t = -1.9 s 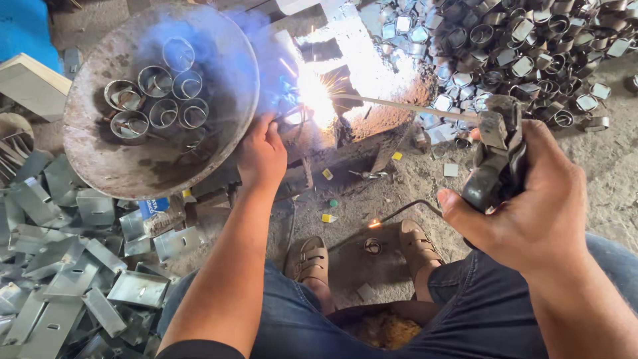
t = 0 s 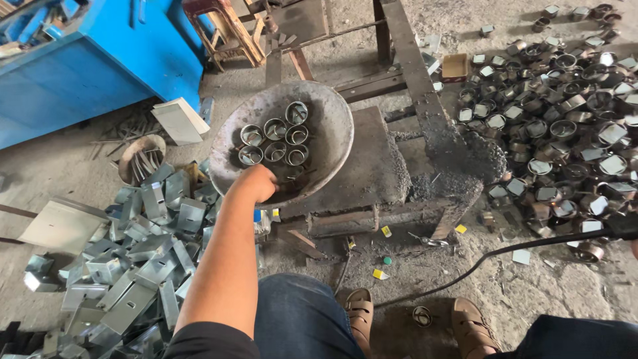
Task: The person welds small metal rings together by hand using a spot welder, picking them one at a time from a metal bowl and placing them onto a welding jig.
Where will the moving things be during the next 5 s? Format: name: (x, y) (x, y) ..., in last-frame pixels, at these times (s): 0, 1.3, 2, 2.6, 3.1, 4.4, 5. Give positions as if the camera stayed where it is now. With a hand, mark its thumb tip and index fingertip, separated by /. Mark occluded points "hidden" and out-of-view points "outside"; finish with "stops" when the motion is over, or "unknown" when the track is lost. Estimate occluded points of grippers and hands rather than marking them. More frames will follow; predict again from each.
black electrode holder with welding rod: (623, 226) (610, 225) (573, 230) (573, 226) (579, 226) (573, 224) (573, 223)
left hand: (271, 191)/(275, 185) (361, 177)/(358, 177) (359, 175)/(360, 171) (358, 172)/(354, 168) (357, 172)/(354, 169) (357, 171)/(356, 168) (358, 171)/(357, 165)
right hand: outside (558, 238)/(603, 211) (523, 248)/(565, 213) (524, 244)/(556, 211) (521, 242)/(566, 208) (520, 237)/(561, 208) (526, 239)/(558, 209)

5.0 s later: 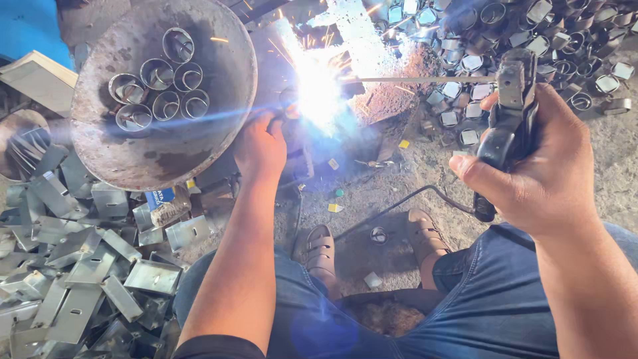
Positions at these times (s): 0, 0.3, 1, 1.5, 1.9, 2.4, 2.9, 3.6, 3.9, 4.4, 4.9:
black electrode holder with welding rod: (506, 130) (507, 130) (559, 104) (536, 105) (499, 128) (486, 134) (473, 141) (509, 126) (478, 140) (475, 143) (553, 110)
left hand: (279, 121)/(277, 114) (277, 120)/(277, 113) (281, 125)/(273, 127) (275, 119)/(274, 120) (274, 121)/(273, 125) (275, 123)/(278, 122) (274, 124)/(277, 122) (276, 122)/(272, 130) (275, 122)/(274, 125) (275, 122)/(273, 115) (271, 120)/(271, 121)
right hand: (461, 160)/(490, 116) (461, 161)/(492, 117) (517, 107)/(544, 82) (493, 121)/(528, 92) (452, 157)/(486, 111) (442, 162)/(474, 114) (437, 169)/(475, 131) (453, 153)/(501, 115) (434, 169)/(469, 128) (432, 169)/(469, 134) (492, 122)/(532, 89)

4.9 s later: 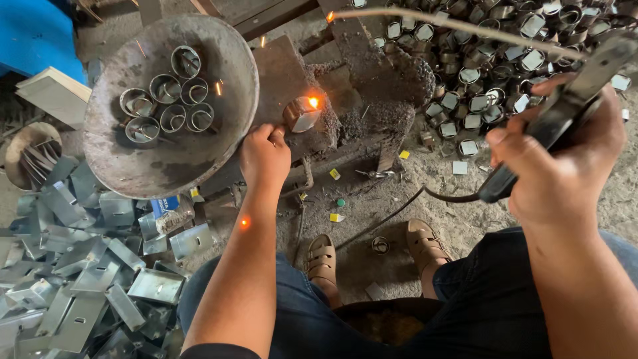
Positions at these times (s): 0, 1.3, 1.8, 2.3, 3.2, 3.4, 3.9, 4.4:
black electrode holder with welding rod: (554, 118) hidden hidden hidden (526, 115) (525, 114) (524, 114) (561, 103)
small metal ring with pin: (185, 62) (185, 62) (185, 62) (178, 71) (294, 127) (288, 130) (283, 104) (294, 94)
left hand: (278, 130)/(277, 131) (245, 117)/(238, 107) (161, 92)/(158, 71) (163, 69)/(169, 59) (285, 140)/(277, 133) (281, 145)/(266, 131) (285, 123)/(269, 107) (295, 122)/(286, 113)

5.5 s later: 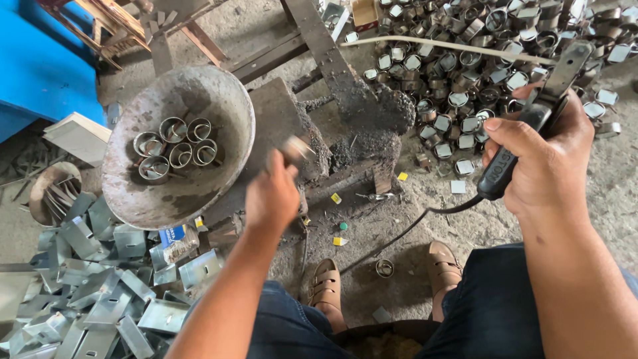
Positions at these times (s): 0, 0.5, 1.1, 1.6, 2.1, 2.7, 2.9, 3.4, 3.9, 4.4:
black electrode holder with welding rod: (533, 120) (523, 121) (520, 136) (508, 170) (481, 158) (437, 139) (453, 153) (495, 135) (478, 124) (491, 185)
small metal ring with pin: (295, 150) (313, 169) (352, 219) (355, 212) (340, 204) (291, 142) (289, 153) (294, 154) (288, 152) (293, 155)
left hand: (294, 174)/(284, 165) (292, 182)/(292, 176) (336, 232)/(335, 210) (338, 219)/(339, 195) (317, 200)/(323, 190) (282, 158)/(271, 140) (275, 162)/(271, 144) (278, 170)/(276, 169) (264, 173)/(262, 158) (269, 175)/(270, 160)
right hand: (494, 125)/(519, 101) (487, 125)/(510, 103) (494, 130)/(511, 106) (517, 136)/(515, 129) unknown

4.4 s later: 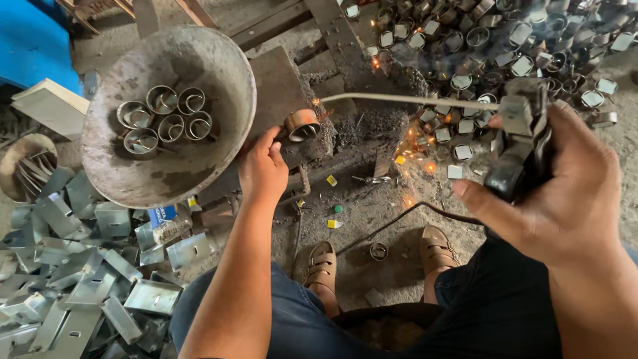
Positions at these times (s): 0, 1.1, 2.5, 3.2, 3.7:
black electrode holder with welding rod: (516, 148) (488, 162) (492, 155) (475, 158) (476, 158)
right hand: (463, 180)/(507, 132) (446, 190)/(479, 145) (444, 183)/(482, 139) (436, 189)/(467, 145) (432, 189)/(466, 142)

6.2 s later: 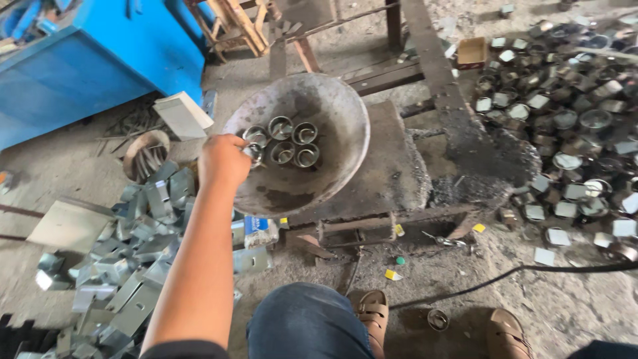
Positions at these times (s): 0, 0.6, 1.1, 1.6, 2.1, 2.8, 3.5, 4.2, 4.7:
black electrode holder with welding rod: hidden outside (635, 233) (626, 242) (623, 242) (594, 239) (618, 244) (622, 239) (613, 244)
small metal ring with pin: (252, 154) (407, 164) (400, 164) stops
left hand: (241, 154)/(244, 143) (390, 176)/(385, 164) (370, 173)/(374, 163) (367, 172)/(373, 161) (366, 172)/(372, 162) (365, 171)/(369, 162) (366, 170)/(372, 162) (371, 170)/(373, 160) (366, 172)/(371, 162)

